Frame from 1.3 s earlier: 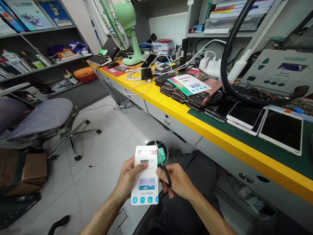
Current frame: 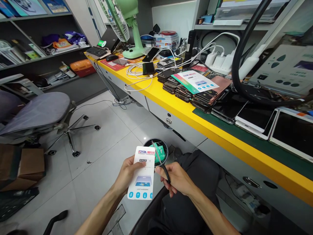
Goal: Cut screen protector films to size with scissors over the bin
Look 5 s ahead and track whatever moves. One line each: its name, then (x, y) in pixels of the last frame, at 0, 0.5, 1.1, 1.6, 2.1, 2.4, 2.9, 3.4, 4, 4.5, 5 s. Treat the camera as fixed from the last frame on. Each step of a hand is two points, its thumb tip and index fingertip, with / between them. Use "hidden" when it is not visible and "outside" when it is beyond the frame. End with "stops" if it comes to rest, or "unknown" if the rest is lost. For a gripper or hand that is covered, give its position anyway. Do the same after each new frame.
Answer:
white printed screen protector film: (142, 173) (140, 174) (137, 172) (134, 172) (135, 171) (135, 171) (130, 172) (130, 174) stops
black-handled scissors: (161, 164) (160, 165) (159, 166) (156, 166) (156, 166) (156, 167) (160, 166) (159, 172) stops
left hand: (147, 162)/(148, 160) (146, 163)/(147, 162) (143, 165)/(147, 162) (141, 165)/(145, 163) (141, 165)/(146, 162) (141, 165)/(145, 162) (136, 167)/(141, 164) (137, 168)/(143, 161) stops
right hand: (156, 167)/(163, 182) (155, 168)/(163, 182) (153, 169)/(161, 182) (151, 169)/(159, 182) (151, 169)/(159, 182) (151, 169)/(159, 182) (155, 171)/(161, 183) (154, 177)/(159, 189) stops

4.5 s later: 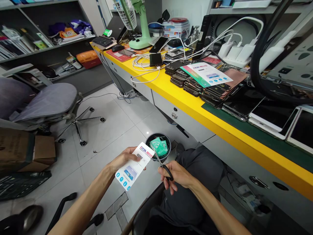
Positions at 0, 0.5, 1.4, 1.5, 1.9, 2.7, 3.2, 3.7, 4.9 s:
white printed screen protector film: (135, 166) (135, 167) (136, 166) (136, 165) (135, 165) (147, 158) (156, 151) (165, 144) (166, 133)
black-handled scissors: (162, 164) (161, 164) (161, 164) (161, 165) (162, 164) (172, 156) (185, 155) (200, 154) (207, 167)
left hand: (142, 160)/(146, 155) (142, 161)/(147, 156) (142, 161)/(147, 156) (142, 160)/(148, 155) (142, 160)/(147, 155) (148, 152)/(149, 147) (158, 146)/(159, 141) (170, 141)/(168, 134) (180, 142)/(177, 133)
right hand: (159, 169)/(164, 182) (157, 168)/(163, 182) (157, 167)/(162, 181) (156, 168)/(163, 180) (160, 169)/(163, 181) (161, 165)/(161, 166) (169, 163)/(172, 165) (184, 160)/(183, 163) (196, 183)/(196, 179)

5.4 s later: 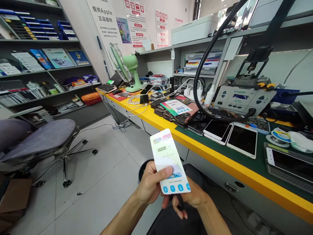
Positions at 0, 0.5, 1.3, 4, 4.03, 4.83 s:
white printed screen protector film: (169, 162) (145, 147) (141, 153) (134, 170) stops
black-handled scissors: (179, 202) (173, 170) (170, 172) (149, 175) stops
left hand: (171, 168)/(176, 178) (156, 151)/(160, 148) (151, 153)/(152, 150) (143, 167)/(143, 170) stops
right hand: (170, 204)/(168, 201) (164, 180)/(165, 180) (160, 184)/(164, 185) (144, 178)/(150, 189) (144, 178)/(150, 189) unknown

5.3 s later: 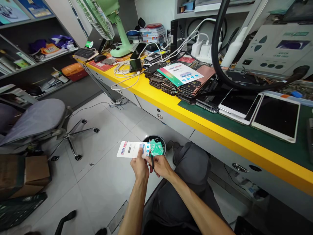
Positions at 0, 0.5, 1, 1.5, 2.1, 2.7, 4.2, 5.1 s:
left hand: (143, 148)/(144, 150) (143, 148)/(143, 150) (143, 147)/(143, 148) (139, 146)/(139, 145) (138, 147)/(139, 148) stops

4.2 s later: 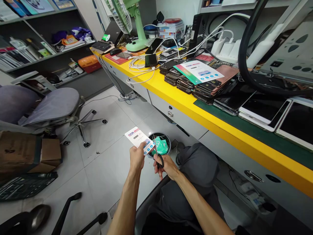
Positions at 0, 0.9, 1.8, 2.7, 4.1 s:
right hand: (154, 154)/(154, 166) (153, 157)/(154, 167) (155, 161)/(156, 171) (152, 162)/(155, 171) (155, 161)/(155, 171)

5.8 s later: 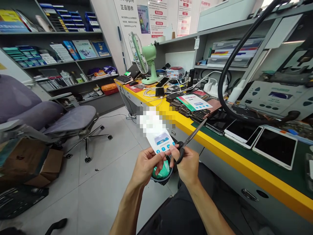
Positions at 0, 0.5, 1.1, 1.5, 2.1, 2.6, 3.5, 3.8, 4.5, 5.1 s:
white printed screen protector film: (156, 132) (161, 129) (156, 132) (157, 133) (160, 134) (163, 136) (160, 136) (160, 137) (165, 143) (164, 152)
black-handled scissors: (188, 140) (192, 139) (188, 142) (185, 146) (186, 146) (186, 146) (186, 146) (188, 145) (189, 145) (181, 144)
left hand: (166, 153)/(165, 157) (166, 156)/(165, 161) (157, 150)/(157, 158) (159, 150)/(158, 163) (161, 151)/(160, 164) (162, 151)/(162, 163) (163, 153)/(164, 165) (163, 155)/(164, 165) (168, 162)/(166, 144) (152, 149)/(157, 147)
right hand: (170, 146)/(171, 151) (176, 142)/(176, 149) (171, 147)/(169, 154) (166, 155)/(165, 162) (167, 155)/(165, 166) (168, 155)/(164, 163) (170, 155)/(167, 165) (172, 153)/(171, 167) (174, 152)/(175, 157) (172, 154)/(174, 159)

